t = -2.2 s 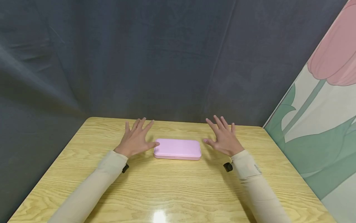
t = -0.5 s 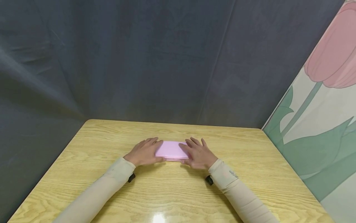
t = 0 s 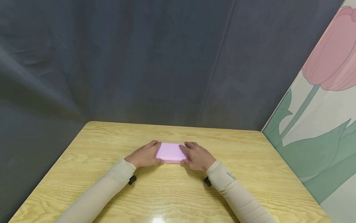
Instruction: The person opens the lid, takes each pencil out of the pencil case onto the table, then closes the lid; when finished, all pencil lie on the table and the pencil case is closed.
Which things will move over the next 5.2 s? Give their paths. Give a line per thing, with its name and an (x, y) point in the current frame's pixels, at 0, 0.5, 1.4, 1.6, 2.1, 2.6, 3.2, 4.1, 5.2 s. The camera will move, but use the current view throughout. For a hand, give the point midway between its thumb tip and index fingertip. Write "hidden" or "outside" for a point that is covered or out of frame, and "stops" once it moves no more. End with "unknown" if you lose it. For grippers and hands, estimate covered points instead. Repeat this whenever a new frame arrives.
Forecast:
pink pencil case lid: (173, 151) (172, 152) (175, 151) (176, 151) (174, 152) (175, 150) (179, 142) (179, 135) (177, 135)
right hand: (184, 154) (183, 154) (185, 162) (185, 161) (186, 158) (191, 152) (200, 141) (203, 139) (204, 138)

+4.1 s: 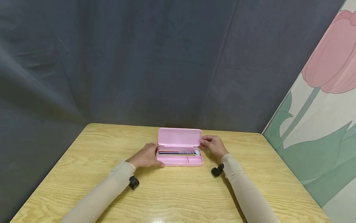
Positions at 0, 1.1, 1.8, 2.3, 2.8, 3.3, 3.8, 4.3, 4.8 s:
red pencil: (179, 151) (179, 151) (179, 151) (179, 151) (178, 152) (178, 151) (189, 138) (206, 141) (212, 154)
right hand: (204, 141) (205, 140) (189, 150) (187, 154) (188, 155) (188, 153) (195, 142) (210, 140) (216, 152)

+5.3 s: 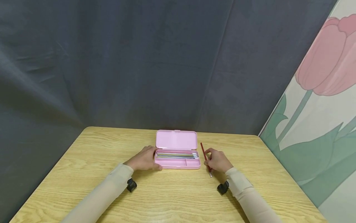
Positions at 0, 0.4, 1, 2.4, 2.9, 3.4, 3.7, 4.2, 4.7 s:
dark blue pencil: hidden hidden hidden hidden (172, 156) (173, 156) (174, 156) (180, 146) (195, 141)

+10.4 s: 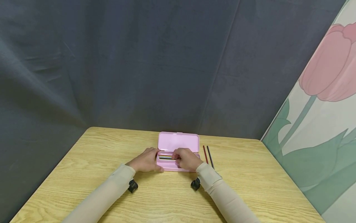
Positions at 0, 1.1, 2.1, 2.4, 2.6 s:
yellow pencil: (174, 160) (178, 149) (200, 145) (206, 145) (213, 148)
right hand: (180, 161) (180, 148) (200, 139) (208, 138) (214, 139)

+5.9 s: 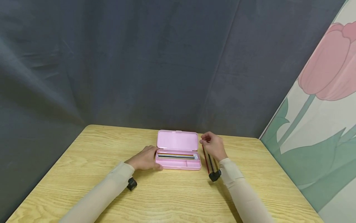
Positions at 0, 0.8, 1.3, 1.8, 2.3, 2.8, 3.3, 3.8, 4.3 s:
yellow striped pencil: (177, 155) (177, 155) (177, 155) (174, 155) (171, 156) (169, 156) (173, 156) (178, 151) (187, 148)

